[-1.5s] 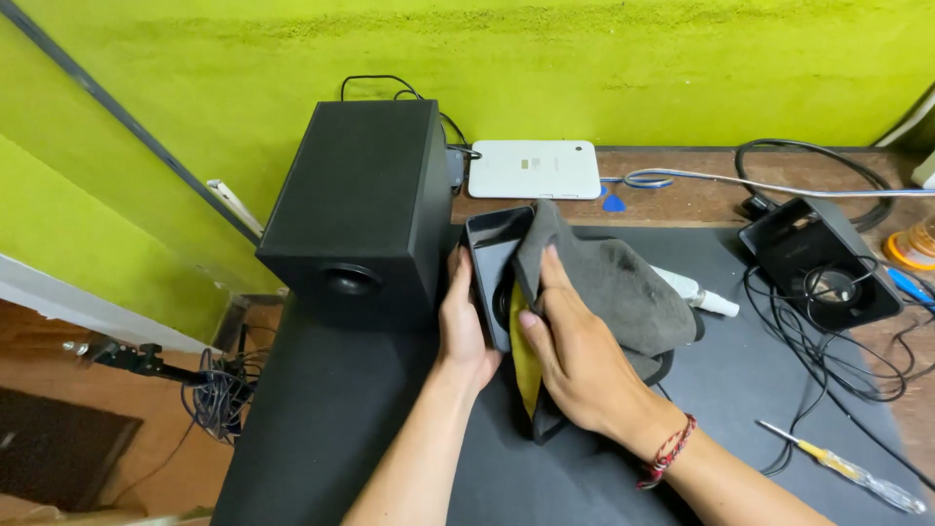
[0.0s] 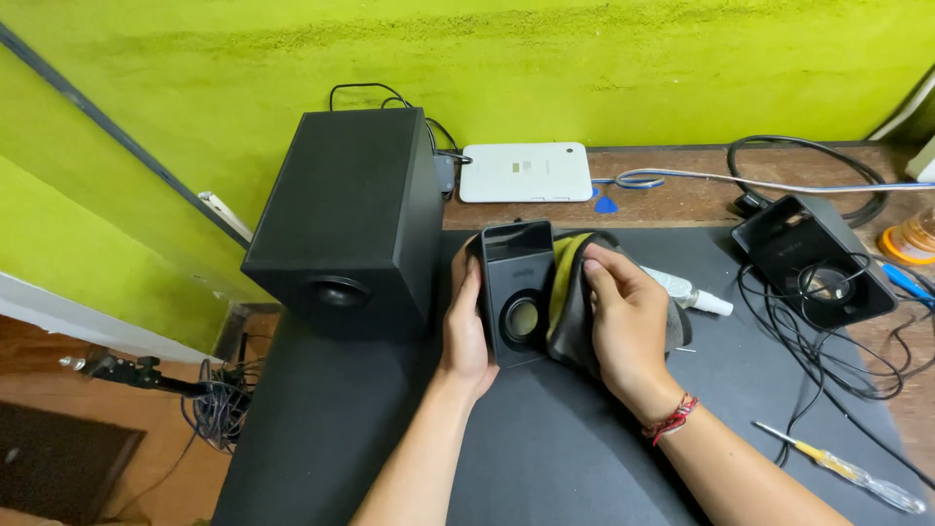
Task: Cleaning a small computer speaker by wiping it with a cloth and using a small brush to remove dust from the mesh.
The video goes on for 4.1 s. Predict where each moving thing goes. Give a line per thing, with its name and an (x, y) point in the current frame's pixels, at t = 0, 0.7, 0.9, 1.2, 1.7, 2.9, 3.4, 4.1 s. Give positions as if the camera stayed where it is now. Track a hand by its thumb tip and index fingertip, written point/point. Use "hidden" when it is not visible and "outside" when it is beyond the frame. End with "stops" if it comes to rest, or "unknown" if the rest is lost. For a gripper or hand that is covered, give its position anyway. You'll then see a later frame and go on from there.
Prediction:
small black speaker: (517, 292) (492, 255) (494, 246) (507, 292) (506, 292) (502, 285) (510, 299) (518, 305)
grey and yellow cloth: (587, 300) (582, 289) (584, 289) (594, 286) (683, 242) (597, 336) (631, 302) (648, 247)
left hand: (473, 256)/(484, 231) (480, 266)/(485, 240) (470, 264)/(481, 238) (461, 258)/(496, 245) (458, 259)/(505, 251) (458, 254)/(497, 253) (468, 259)/(508, 250) (474, 258)/(499, 224)
right hand: (595, 263)/(587, 245) (525, 325)/(507, 295) (533, 317)/(519, 267) (624, 267)/(623, 231) (710, 240)/(761, 183) (535, 341)/(582, 346) (674, 271)/(695, 310) (681, 213)/(690, 202)

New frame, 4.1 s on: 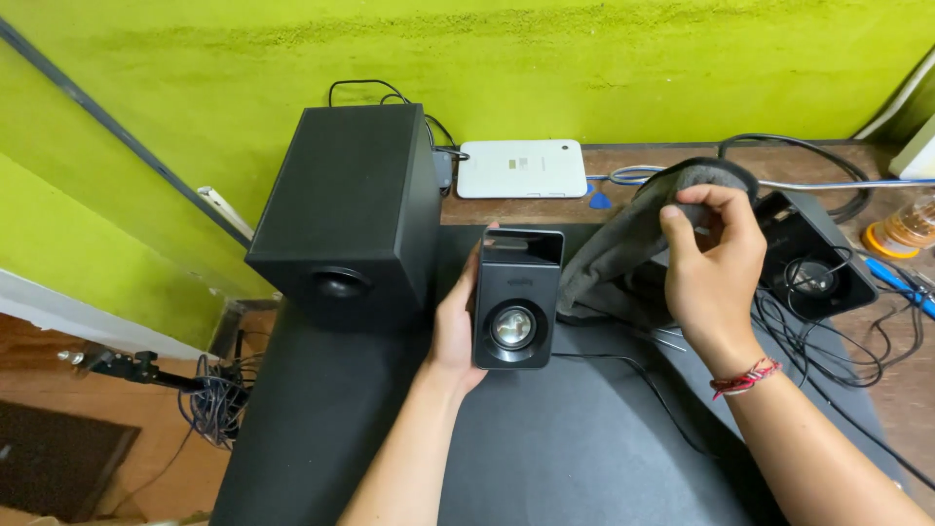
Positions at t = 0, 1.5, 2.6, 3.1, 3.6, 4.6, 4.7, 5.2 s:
small black speaker: (517, 298) (537, 313) (550, 290) (537, 319) (521, 296) (512, 286) (511, 284) (527, 307)
grey and yellow cloth: (643, 241) (659, 240) (659, 240) (659, 240) (659, 240) (731, 73) (732, 96) (692, 192)
left hand: (474, 252)/(498, 220) (497, 283)/(522, 228) (505, 309)/(482, 245) (556, 311)/(475, 240) (558, 301)/(503, 254) (554, 301)/(459, 229) (550, 301)/(466, 231) (508, 266)/(509, 252)
right hand: (674, 209)/(682, 199) (523, 389)/(601, 262) (590, 338)/(617, 261) (574, 347)/(574, 305) (679, 225)/(680, 190) (807, 73)/(850, 83) (767, 125)/(809, 116) (657, 299)/(684, 281)

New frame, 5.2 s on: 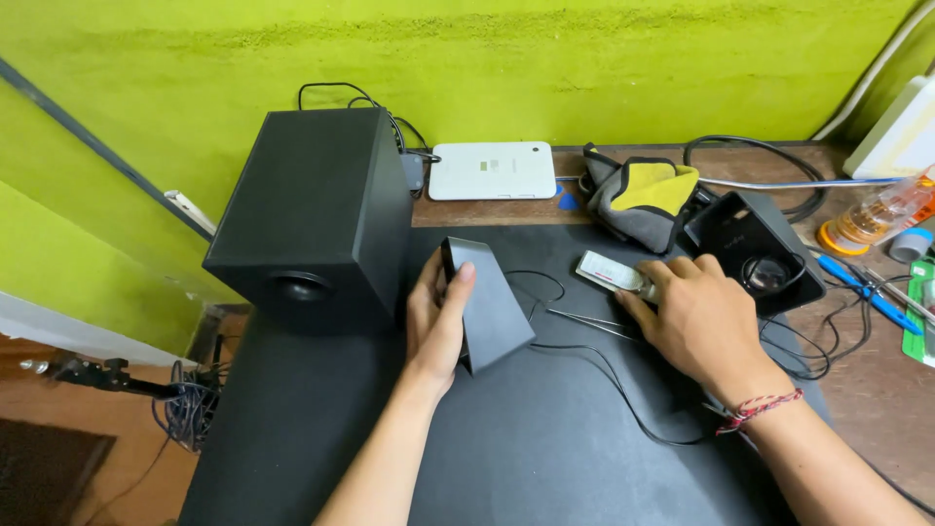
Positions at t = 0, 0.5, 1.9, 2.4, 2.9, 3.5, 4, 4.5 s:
small clear spray bottle: (617, 276) (636, 279) hidden (612, 243) (608, 253) (611, 291) (629, 287) (631, 284)
left hand: (469, 267)/(473, 253) (473, 266)/(449, 235) (481, 264)/(435, 237) (479, 267)/(435, 237) (454, 282)/(468, 241) (459, 252)/(487, 258) (481, 304)/(475, 228) (502, 334)/(481, 239)
right hand: (619, 297)/(646, 280) (630, 265)/(617, 251) (581, 297)/(568, 262) (605, 255)/(601, 204) (594, 252)/(628, 199) (592, 302)/(588, 257) (602, 301)/(614, 254) (605, 293)/(615, 251)

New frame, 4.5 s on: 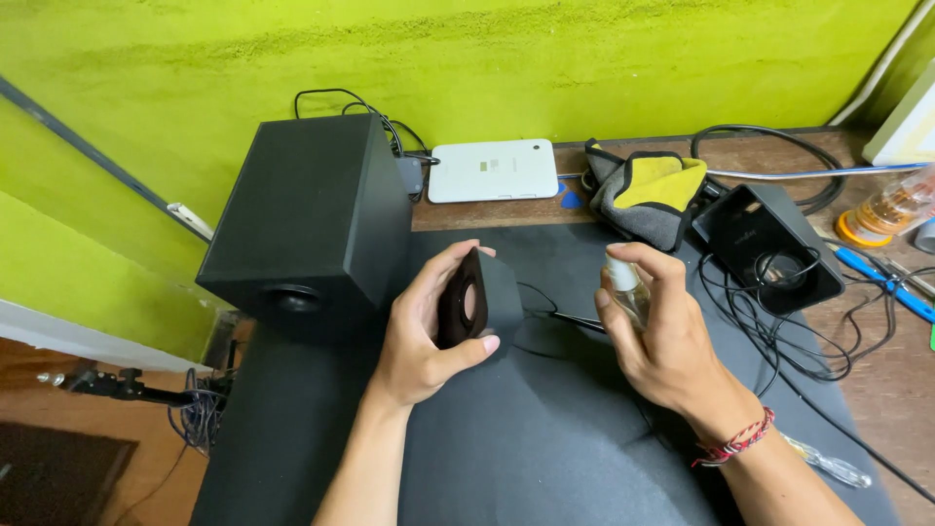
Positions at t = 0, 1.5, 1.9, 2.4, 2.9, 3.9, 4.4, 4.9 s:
small black speaker: (482, 304) (477, 307) (487, 313) (484, 313) (492, 315) (497, 323) (460, 255) (476, 388)
grey and yellow cloth: (647, 194) (647, 194) (628, 188) (533, 278) (545, 286) (626, 272) (518, 310) (516, 307)
small clear spray bottle: (628, 294) (646, 303) (631, 310) stops
left hand: (499, 344)/(476, 246) (426, 266)/(460, 256) (446, 268)/(472, 245) (458, 274)/(475, 245) (476, 283)/(493, 247) (479, 274)/(484, 247) (456, 257)/(462, 256) (455, 275)/(473, 247)
right hand: (607, 298)/(616, 254) (636, 260)/(661, 203) (665, 155)/(673, 172) (525, 290)/(543, 326) (521, 330)/(502, 284) (650, 246)/(618, 240) (472, 376)/(454, 320) (459, 299)/(477, 249)

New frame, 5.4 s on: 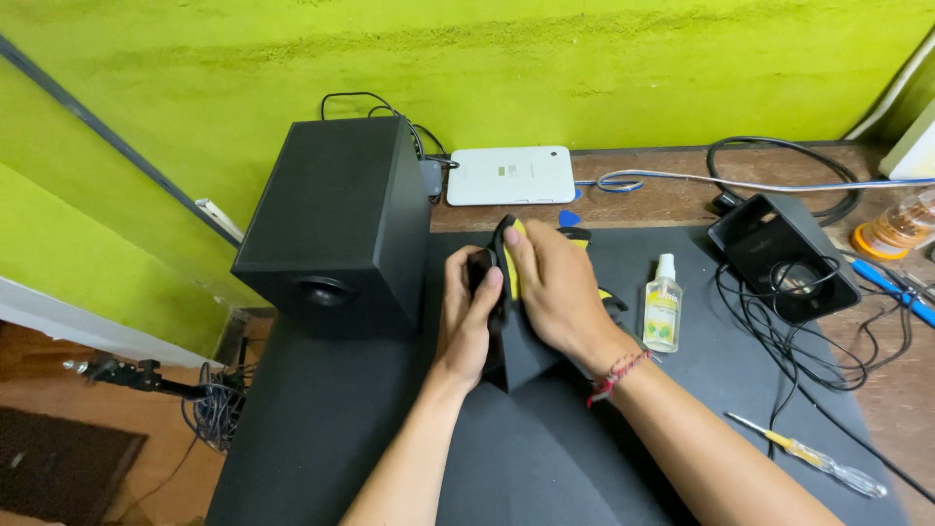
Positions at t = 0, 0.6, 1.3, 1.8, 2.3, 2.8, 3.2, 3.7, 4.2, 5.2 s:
small black speaker: (514, 333) (500, 302) (477, 296) (516, 328) (515, 324) (513, 324) (515, 325) (513, 323) (514, 322) (503, 324)
grey and yellow cloth: (538, 278) (560, 325) (536, 301) (610, 229) (619, 368) (642, 310) (680, 262) (622, 249) (631, 252) (557, 336)
right hand: (509, 230)/(520, 264) (562, 418)/(531, 372) (467, 319)/(494, 236) (663, 144)/(639, 165) (608, 345)/(631, 294) (665, 235)/(681, 260) (701, 114)/(737, 149) (694, 212)/(711, 186) (660, 205)/(670, 207) (534, 300)/(520, 281)

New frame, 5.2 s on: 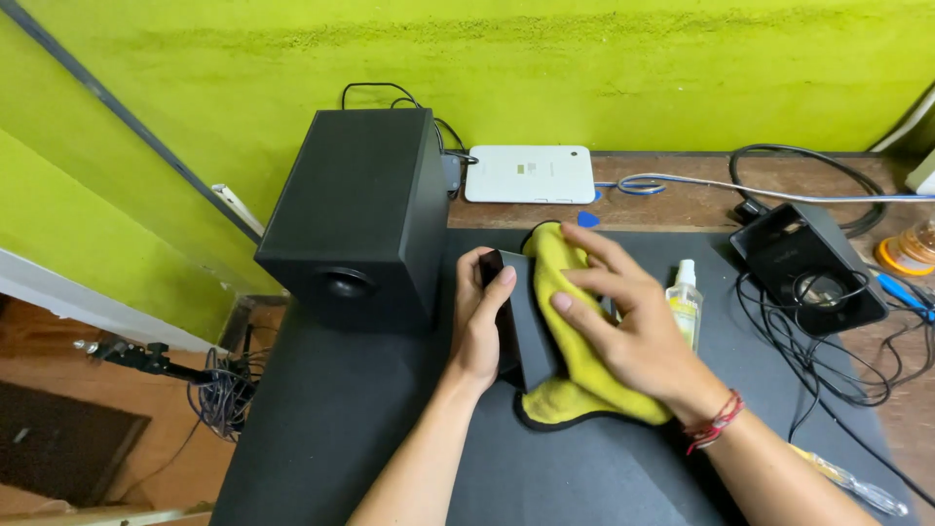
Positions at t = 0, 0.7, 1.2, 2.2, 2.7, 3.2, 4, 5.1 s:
small black speaker: (522, 321) (522, 312) (508, 301) (495, 274) (527, 318) stops
grey and yellow cloth: (581, 336) (583, 343) (553, 326) (549, 336) (600, 306) (611, 335) (594, 367) (607, 360)
left hand: (511, 269)/(497, 252) (504, 269)/(501, 257) (502, 271)/(497, 259) (505, 266)/(500, 252) (488, 268)/(494, 254) (491, 269)/(492, 256) (505, 271)/(497, 258) (504, 271)/(498, 261)
right hand: (558, 299)/(543, 279) (553, 418)/(548, 344) (525, 312)/(527, 239) (511, 331)/(519, 254) (638, 254)/(623, 247) (656, 315)/(624, 265) (572, 327)/(567, 310) (560, 380)/(571, 397)

